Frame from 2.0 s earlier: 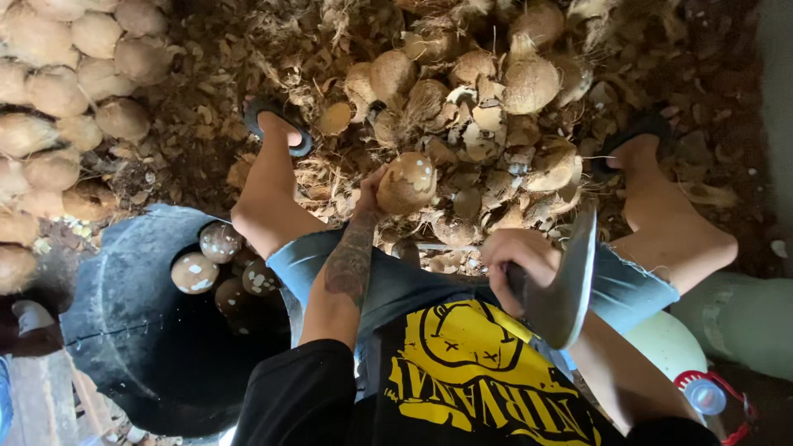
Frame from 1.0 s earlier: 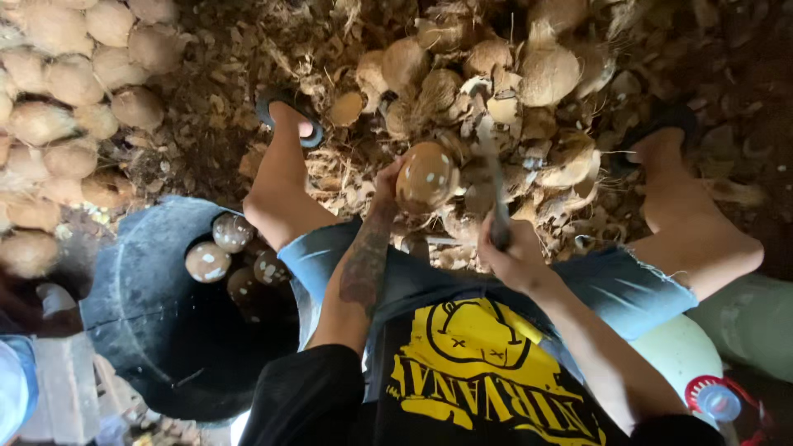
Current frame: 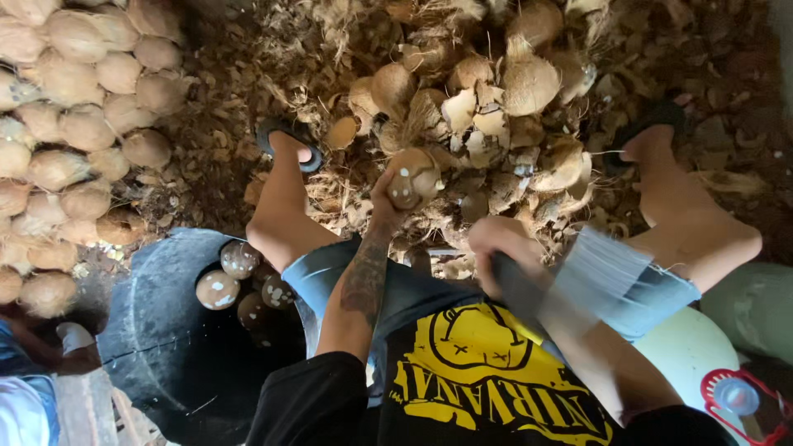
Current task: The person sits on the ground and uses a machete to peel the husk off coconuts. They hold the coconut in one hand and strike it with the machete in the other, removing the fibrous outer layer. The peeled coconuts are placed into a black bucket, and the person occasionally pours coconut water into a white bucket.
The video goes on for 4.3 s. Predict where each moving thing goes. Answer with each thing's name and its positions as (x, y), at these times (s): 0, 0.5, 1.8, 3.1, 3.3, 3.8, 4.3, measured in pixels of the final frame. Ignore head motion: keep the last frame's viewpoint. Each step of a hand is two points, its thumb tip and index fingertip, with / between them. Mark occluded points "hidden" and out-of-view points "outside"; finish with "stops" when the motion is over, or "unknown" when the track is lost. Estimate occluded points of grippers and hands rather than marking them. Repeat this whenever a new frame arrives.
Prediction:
curved machete: (564, 291) (506, 189) (485, 194) (544, 180) (515, 233) (468, 210) (487, 192)
left hand: (390, 164)/(411, 169) (365, 170)/(398, 167) (372, 162)/(395, 157) (380, 172)/(403, 172) (378, 170)/(401, 164) (389, 169)/(412, 164) (392, 178)/(409, 169)
right hand: (461, 259)/(464, 234) (471, 253)/(475, 258) (468, 237)/(484, 256) (480, 236)/(486, 231) (467, 247)/(468, 238) (474, 279)/(478, 292) (474, 233)/(485, 255)

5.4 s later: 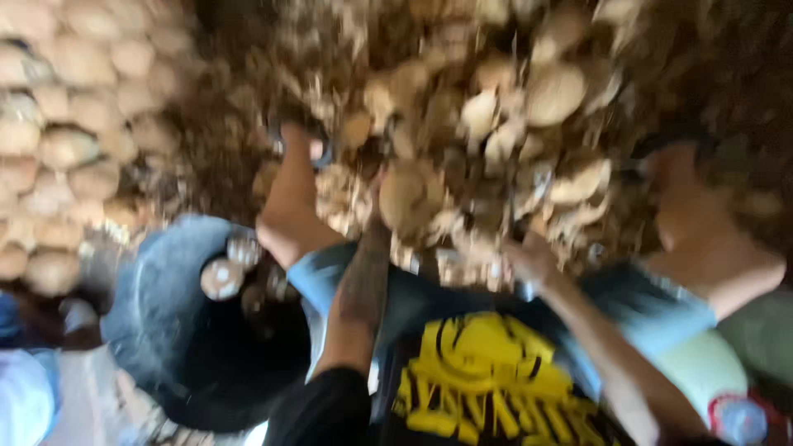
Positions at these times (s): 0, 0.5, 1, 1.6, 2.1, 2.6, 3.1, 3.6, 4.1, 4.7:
curved machete: (514, 223) (511, 237) (499, 249) (465, 219) (573, 321) (562, 233) (477, 246) (657, 321) (502, 207) (509, 204)
smooth peeled coconut: (411, 197) (421, 214) (429, 215) (428, 192) (425, 194) (425, 200) (421, 196) (414, 181) (410, 174) (418, 181)
left hand: (391, 154)/(411, 146) (412, 179)/(425, 169) (424, 175)/(441, 184) (404, 170)/(426, 171) (399, 177)/(422, 175) (403, 175)/(424, 181) (396, 161)/(417, 155) (375, 168)/(407, 157) (370, 169)/(400, 158) (380, 171)/(412, 164)
right hand: (497, 262)/(500, 267) (502, 254)/(516, 280) (518, 283)/(525, 290) (487, 273)/(492, 261) (486, 270)/(488, 272) (547, 255)/(520, 252) (483, 290)/(482, 290) (495, 296)/(500, 291) (478, 258)/(489, 276) (484, 250)/(493, 268)

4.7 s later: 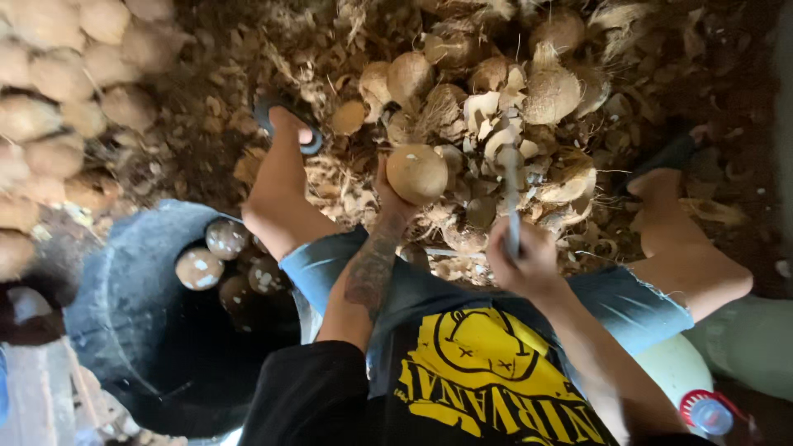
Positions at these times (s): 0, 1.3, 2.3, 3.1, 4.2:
curved machete: (512, 201) (474, 226) (266, 438) (324, 418) (313, 411)
smooth peeled coconut: (416, 173) (402, 158) outside outside outside
left hand: (378, 161)/(410, 155) (367, 141)/(408, 128) outside outside outside
right hand: (485, 246)/(493, 264) (500, 294)/(492, 251) (345, 436)/(349, 434) (363, 384)/(369, 380) (354, 393)/(365, 376)

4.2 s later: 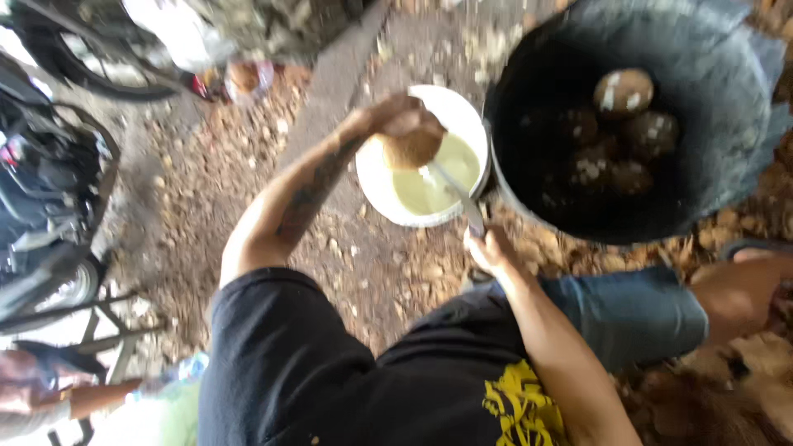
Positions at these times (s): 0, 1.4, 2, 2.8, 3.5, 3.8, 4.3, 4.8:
curved machete: (458, 196) (478, 203) (478, 199) (468, 199) outside outside outside outside
smooth peeled coconut: (410, 140) (422, 147) (424, 146) (414, 142) outside outside (754, 424) (715, 431)
left hand: (444, 154)/(433, 138) (453, 138)/(468, 139) (463, 141)/(461, 132) (453, 152)/(431, 120) outside outside (789, 393)/(775, 434) (762, 429)/(731, 435)
right hand: (466, 245)/(471, 255) (482, 253)/(476, 252) (479, 251)/(476, 250) (475, 257)/(473, 257) outside outside outside outside

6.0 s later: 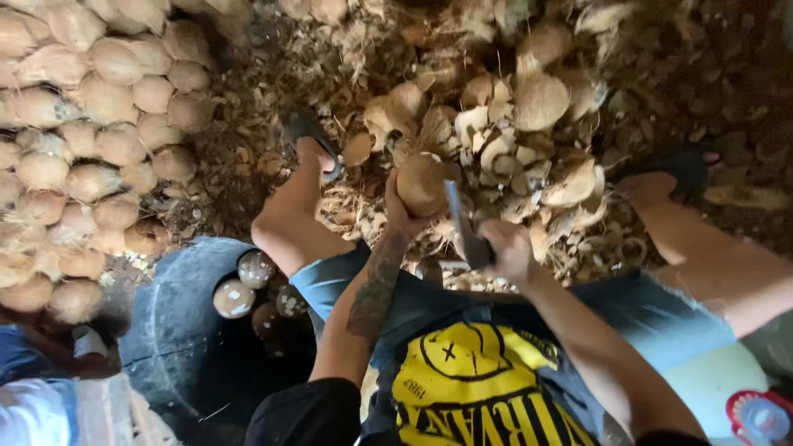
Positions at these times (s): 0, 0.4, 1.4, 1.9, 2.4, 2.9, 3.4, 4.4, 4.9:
curved machete: (462, 225) (483, 130) (471, 125) (471, 125) (471, 125) (471, 125) (487, 134) (512, 149) (511, 142)
smooth peeled coconut: (424, 185) (414, 179) (264, 163) (244, 291) (252, 305) stops
hairy brown coconut: (406, 105) (406, 105) (406, 105) (406, 105) (406, 105) (406, 105) (406, 105) (397, 115) (375, 132)
left hand: (395, 168)/(417, 172) (388, 165)/(414, 169) (201, 191)/(223, 168) (184, 321)/(226, 313) (206, 328)/(245, 308) (140, 306)/(154, 288) (209, 140)/(227, 142) (416, 100)/(395, 86) (323, 123)/(361, 112)
right hand: (469, 254)/(470, 245) (473, 187)/(498, 174) (316, 168)/(303, 150) (251, 283)/(256, 270) (241, 288)/(244, 293) (218, 267)/(210, 262) (431, 91)/(434, 95) (531, 202)/(540, 192) (510, 192)/(517, 193)

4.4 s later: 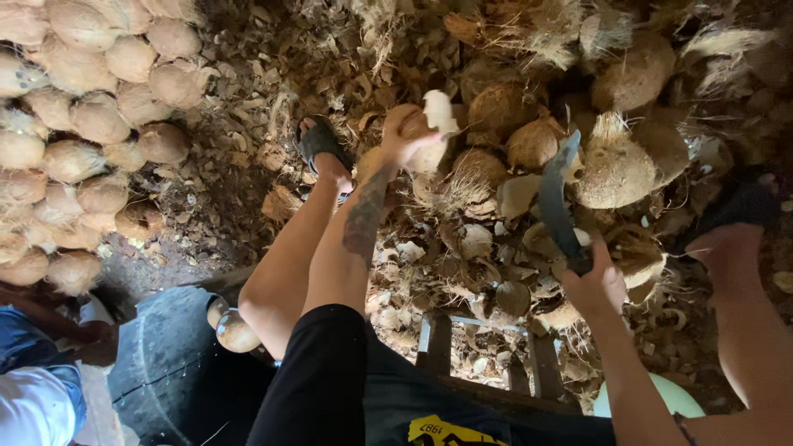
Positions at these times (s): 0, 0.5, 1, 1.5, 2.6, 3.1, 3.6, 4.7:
curved machete: (556, 204) (561, 242) (474, 309) (537, 189) (545, 199) stops
hairy brown coconut: (421, 146) (391, 183) (431, 246) (431, 261) (471, 278) (501, 345) (426, 263) (418, 249)
tuft of coconut husk fibre: hidden hidden hidden (464, 210) (559, 371) (597, 436) (780, 161) hidden
left hand: (448, 137)/(423, 106) (325, 176)/(375, 154) (409, 233)/(438, 228) (399, 242)/(430, 238) (522, 263)/(523, 249) (476, 367)/(535, 294) (373, 258)/(434, 234) (364, 171)/(377, 178)
right hand: (565, 276)/(578, 264) (546, 299)/(554, 303) (491, 363)/(502, 382) (529, 255)/(556, 239) (616, 325)/(571, 369) (756, 428)/(638, 420) outside (611, 119)/(627, 117)

